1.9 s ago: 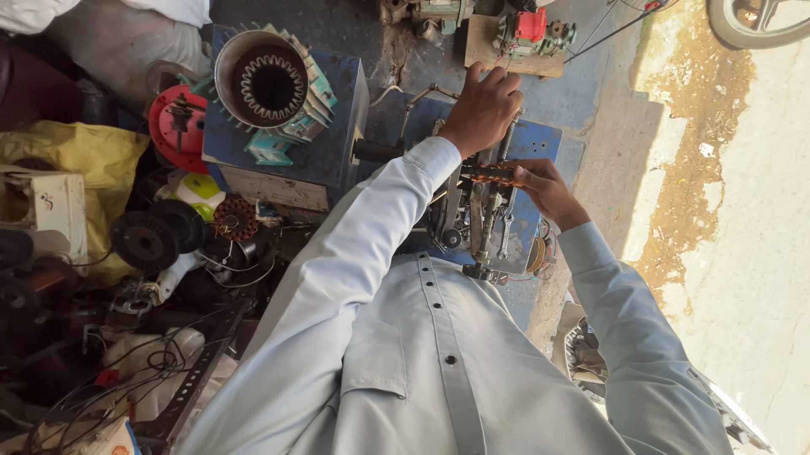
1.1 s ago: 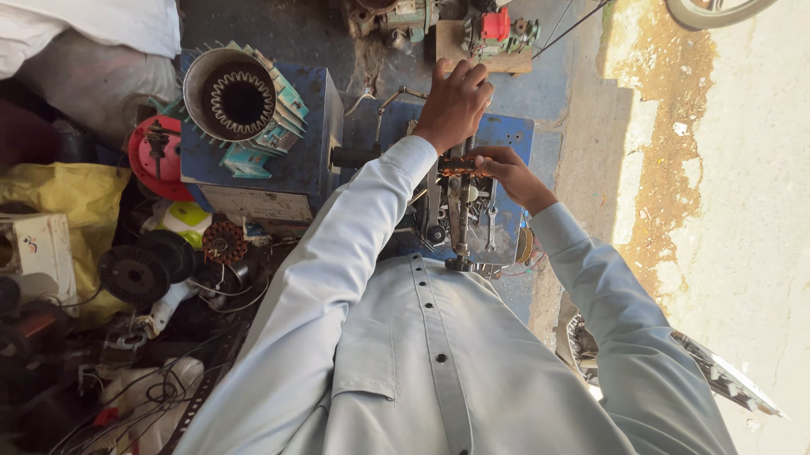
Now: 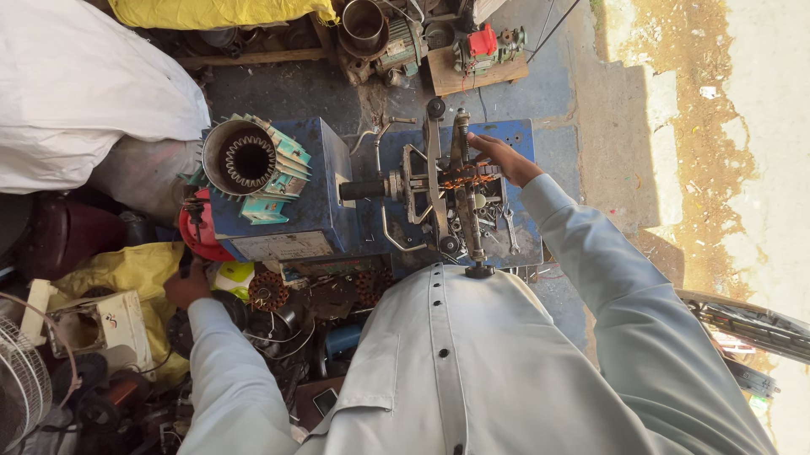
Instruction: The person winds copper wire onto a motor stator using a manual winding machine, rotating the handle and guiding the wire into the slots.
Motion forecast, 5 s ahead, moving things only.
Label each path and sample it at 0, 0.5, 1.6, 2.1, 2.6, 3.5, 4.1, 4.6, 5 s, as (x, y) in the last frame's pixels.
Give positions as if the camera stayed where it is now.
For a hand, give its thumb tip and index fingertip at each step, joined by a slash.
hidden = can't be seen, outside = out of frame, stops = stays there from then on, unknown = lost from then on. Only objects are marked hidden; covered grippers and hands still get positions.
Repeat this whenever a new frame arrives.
left hand: (197, 250)/(193, 262) (369, 266)/(365, 270) (204, 210)/(211, 201) (215, 210)/(210, 199) (217, 212)/(216, 203) (219, 213)/(208, 199) (218, 213)/(211, 203) (219, 212)/(209, 202) (218, 212)/(218, 209)
right hand: (473, 138)/(469, 142) (463, 154)/(461, 137) (463, 142)/(461, 134) (460, 148)/(462, 136) stops

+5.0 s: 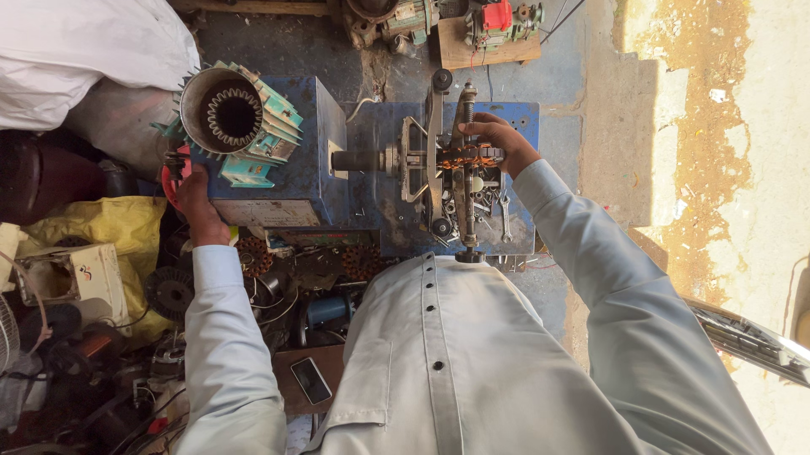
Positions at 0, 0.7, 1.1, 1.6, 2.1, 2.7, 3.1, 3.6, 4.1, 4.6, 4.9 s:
left hand: (200, 170)/(199, 166) (199, 172)/(195, 161) (198, 172)/(189, 159) (197, 177)/(192, 164) (200, 181)/(202, 173) (201, 186)/(204, 176) (200, 176)/(206, 185) (198, 175)/(206, 181) (190, 183)/(192, 177) (183, 188)/(194, 177) (179, 180)/(189, 172)
right hand: (464, 127)/(465, 119) (464, 127)/(464, 119) (463, 127)/(464, 118) (463, 130)/(467, 119) (465, 132)/(471, 122) (464, 136)/(467, 124) (463, 135)/(466, 124) (463, 134)/(465, 122) (464, 131)/(479, 130) stops

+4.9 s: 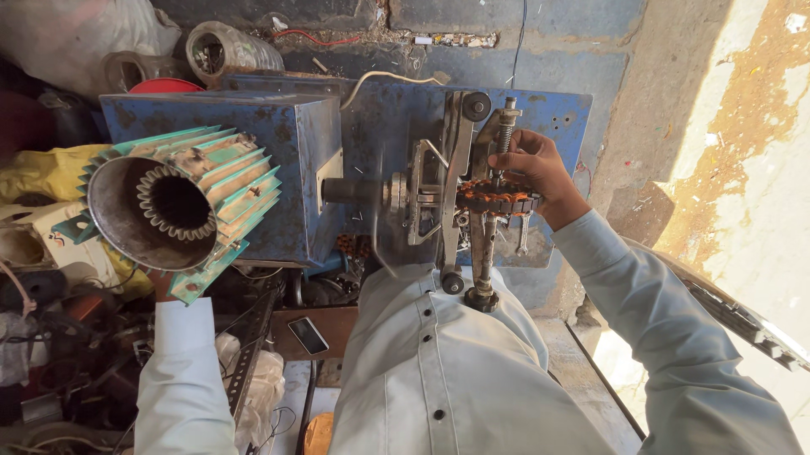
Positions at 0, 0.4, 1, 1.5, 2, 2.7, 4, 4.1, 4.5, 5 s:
copper-wound stator on a spindle: (496, 200) (491, 192) (484, 193) (481, 190) (489, 188) stops
left hand: (127, 210)/(139, 192) (142, 208)/(149, 194) (172, 209)/(178, 191) (170, 212)/(160, 194) (151, 209)/(163, 195) (147, 203)/(156, 199) (144, 200)/(152, 209) stops
right hand: (493, 161)/(514, 153) (489, 156)/(509, 146) (482, 159)/(495, 154) (479, 160)/(490, 151) (487, 156)/(497, 150) (489, 155)/(502, 150) (487, 157)/(492, 151) stops

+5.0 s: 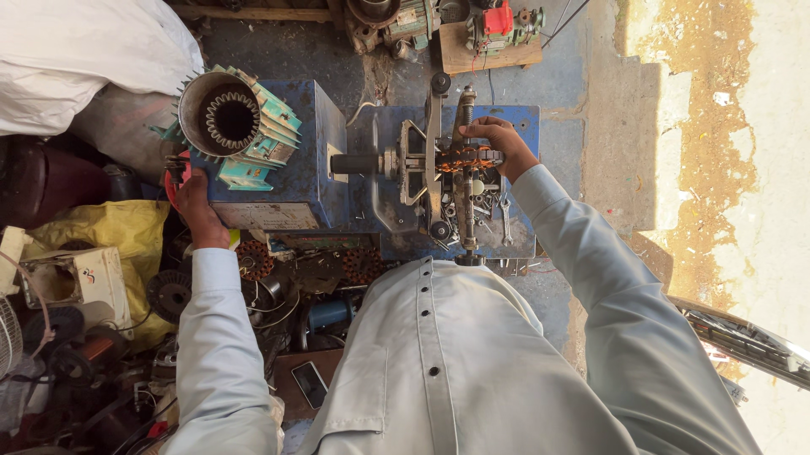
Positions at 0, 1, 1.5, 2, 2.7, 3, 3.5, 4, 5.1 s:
copper-wound stator on a spindle: (468, 159) (470, 161) (470, 160) (470, 159) (487, 164) (498, 173) (492, 166) stops
left hand: (198, 176)/(202, 180) (199, 177)/(201, 177) (200, 178)/(204, 174) (199, 176)/(201, 177) (382, 138)/(378, 128) (460, 143)/(471, 131) (465, 174)/(462, 170) (482, 160)/(469, 152) (470, 98)/(468, 101)
right hand: (464, 129)/(469, 126) (465, 130)/(471, 127) (465, 129)/(472, 127) (467, 127)/(474, 124) (489, 175)/(511, 147) (463, 179)/(481, 154) (519, 165)/(524, 146) (489, 191)/(494, 170) (496, 169)/(499, 167)

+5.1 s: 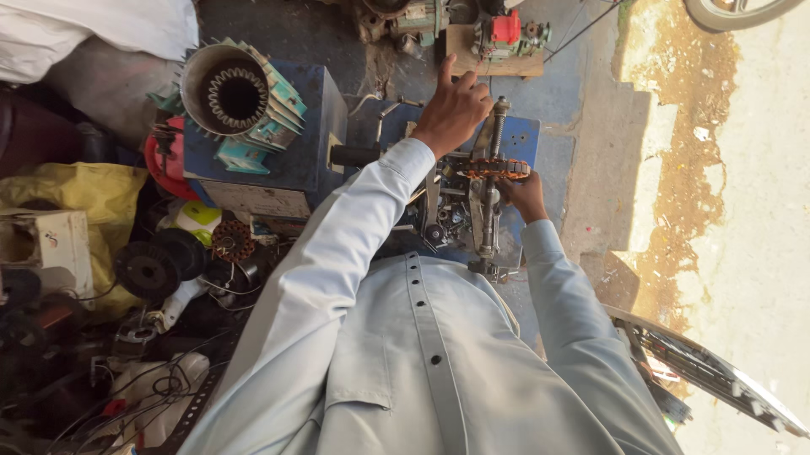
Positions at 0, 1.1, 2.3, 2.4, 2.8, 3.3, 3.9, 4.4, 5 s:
copper-wound stator on a spindle: (495, 169) (476, 168) (466, 166) (471, 168) (481, 170) (479, 170) (470, 167) (469, 166) (469, 160)
left hand: (484, 105)/(481, 108) (481, 95)/(481, 96) (491, 101)/(491, 85) (502, 103)/(505, 79) (58, 181)/(55, 161) (148, 176)/(156, 160) (313, 247)/(340, 263) (350, 237)/(353, 231) (351, 230)/(362, 230)
right hand: (497, 176)/(499, 175) (498, 160)/(481, 158) (476, 160)/(462, 155) (502, 135)/(478, 129) (511, 121)/(482, 132) (502, 125)/(483, 132) (488, 128)/(477, 138) (488, 130)/(475, 139) (495, 130)/(483, 126)

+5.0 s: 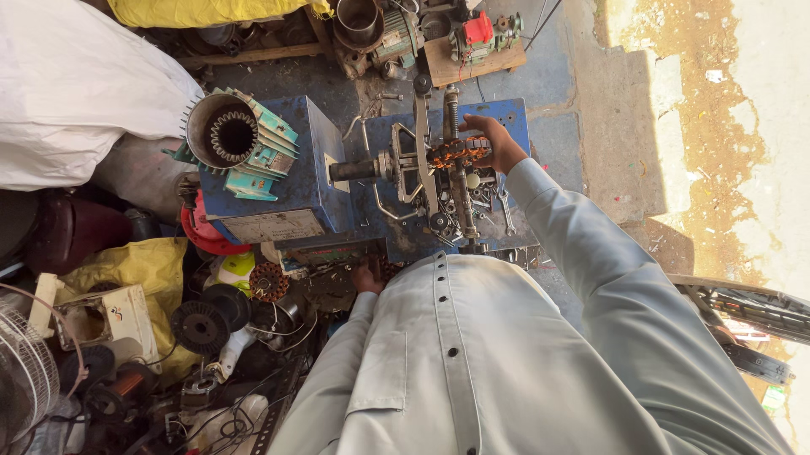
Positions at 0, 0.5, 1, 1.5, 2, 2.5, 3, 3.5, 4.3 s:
left hand: (364, 245)/(376, 243) (278, 258)/(279, 252) (209, 189)/(212, 183) (209, 186)/(207, 178) (210, 186)/(210, 180) (212, 190)/(208, 181) (212, 190)/(213, 184) (210, 189)/(212, 185) (210, 189)/(209, 179)
right hand: (475, 119)/(465, 118) (481, 95)/(464, 116) (460, 109)/(452, 116) (452, 120)/(454, 117) stops

